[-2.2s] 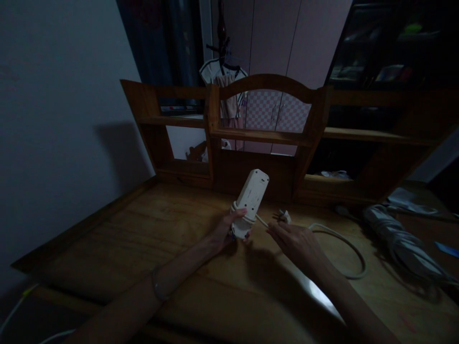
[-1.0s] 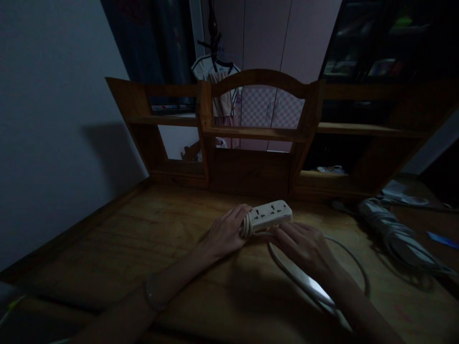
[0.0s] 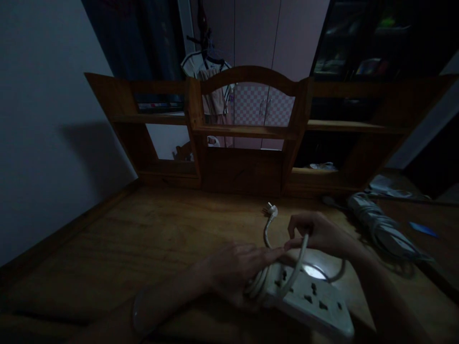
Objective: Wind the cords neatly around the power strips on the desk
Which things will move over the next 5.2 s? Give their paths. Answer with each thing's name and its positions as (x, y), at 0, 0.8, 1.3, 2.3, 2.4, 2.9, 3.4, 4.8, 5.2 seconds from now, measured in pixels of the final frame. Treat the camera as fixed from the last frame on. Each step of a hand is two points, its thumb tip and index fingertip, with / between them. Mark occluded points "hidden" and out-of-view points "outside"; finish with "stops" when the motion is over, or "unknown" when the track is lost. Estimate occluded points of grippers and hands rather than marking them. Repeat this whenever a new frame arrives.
small white power strip with cord: (298, 290) (271, 239) (268, 231) (228, 193) (222, 190) (225, 193) (208, 185) (269, 258) (266, 244)
left hand: (259, 312)/(283, 250) (255, 268)/(256, 218) (255, 262)/(256, 223) (233, 208)/(224, 197) (229, 205)/(220, 196) (232, 206)/(220, 196) (220, 198)/(207, 190) (253, 281)/(263, 238) (257, 266)/(256, 231)
right hand: (288, 246)/(296, 239) (273, 223)/(272, 229) (264, 223)/(265, 229) (261, 223)/(263, 229) (264, 220)/(263, 227) (257, 237)/(246, 232) (291, 199)/(286, 191) (232, 201)/(239, 204) (226, 183)/(236, 184)

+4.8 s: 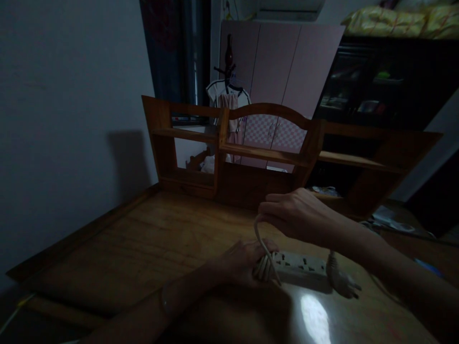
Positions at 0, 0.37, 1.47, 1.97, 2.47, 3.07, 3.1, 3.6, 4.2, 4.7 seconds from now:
small white power strip with cord: (290, 269) (286, 257) (266, 237) (265, 232) (266, 231) (266, 226) (266, 226) (285, 253) (255, 218) (251, 216)
left hand: (272, 291)/(281, 252) (275, 278)/(273, 245) (253, 231)/(274, 247) (253, 224)/(272, 244) unknown
right hand: (264, 216)/(268, 219) (256, 200)/(262, 201) (270, 217)/(269, 215) (299, 233)/(293, 228) (273, 252)/(267, 234) (272, 251)/(263, 245) (272, 251)/(265, 245) (307, 224)/(302, 212) (273, 236)/(267, 223) (274, 239)/(267, 232)

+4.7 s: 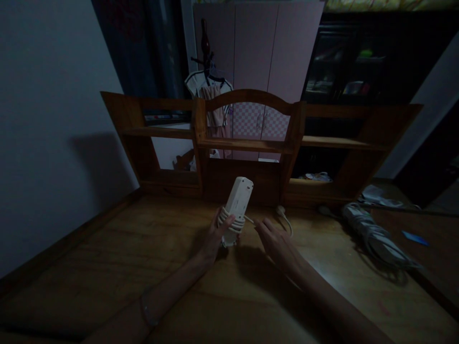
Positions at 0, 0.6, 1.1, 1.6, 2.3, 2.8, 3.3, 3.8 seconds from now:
small white power strip with cord: (235, 211) (235, 212) (272, 258) (274, 266) (247, 216) (234, 213) (239, 219) (251, 233)
left hand: (234, 217)/(233, 213) (237, 225)/(230, 205) (257, 279)/(267, 243) (253, 290)/(274, 249) (247, 234)/(240, 207) (232, 215)/(234, 216) (239, 221)/(240, 218) (251, 240)/(252, 225)
right hand: (261, 232)/(254, 226) (274, 232)/(265, 224) (276, 240)/(265, 230) (270, 243)/(270, 242) (262, 231)/(255, 218) (263, 231)/(259, 219) (261, 241)/(254, 226) (261, 241)/(256, 223)

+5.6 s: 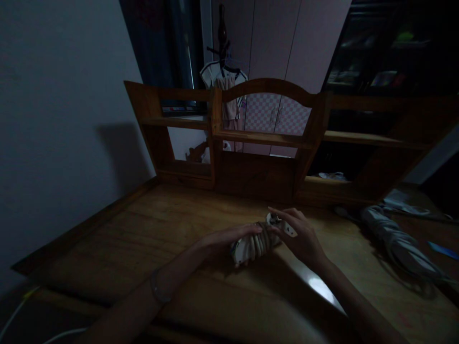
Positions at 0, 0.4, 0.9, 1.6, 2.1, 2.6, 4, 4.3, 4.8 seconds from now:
small white power strip with cord: (261, 240) (262, 246) (264, 250) (262, 223) (256, 209) (264, 215) (273, 220) (276, 225) (275, 221)
right hand: (273, 228)/(271, 209) (276, 229)/(274, 218) (273, 229)/(271, 219) (282, 218)/(281, 217) (270, 224)/(268, 213) (270, 223)/(268, 219) (269, 234)/(269, 222) (270, 239)/(267, 225) (267, 234)/(266, 226)

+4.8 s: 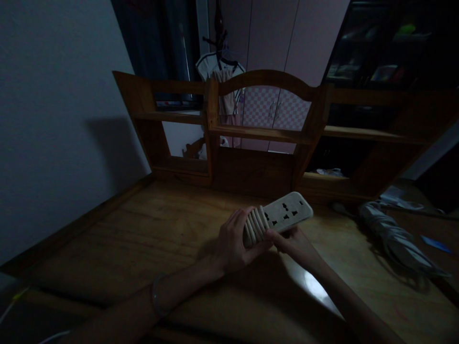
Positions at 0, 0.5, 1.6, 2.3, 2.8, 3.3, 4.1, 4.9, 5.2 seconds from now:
small white power strip with cord: (273, 219) (269, 218) (341, 222) (335, 220) (336, 219) (337, 218) (336, 220) (329, 221) (330, 223)
left hand: (271, 243)/(259, 210) (268, 239)/(258, 206) (362, 236)/(325, 210) (363, 229)/(320, 207) (362, 233)/(324, 209) (357, 244)/(327, 210) (349, 254)/(335, 212) (337, 250)/(326, 207) (336, 252)/(322, 208)
right hand: (265, 232)/(264, 224) (266, 224)/(263, 226) (346, 210)/(344, 221) (352, 207)/(346, 209) (353, 214)/(351, 212) (352, 221)/(344, 213) (352, 220)/(344, 216) (341, 226)/(333, 215) (347, 225)/(338, 216)

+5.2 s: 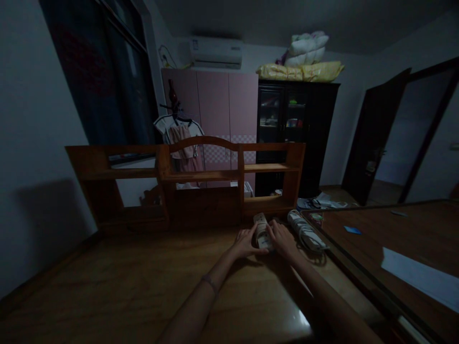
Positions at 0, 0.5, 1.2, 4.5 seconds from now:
right hand: (272, 232)/(268, 227) (264, 223)/(266, 222) (282, 218)/(282, 223) (268, 232)/(266, 230)

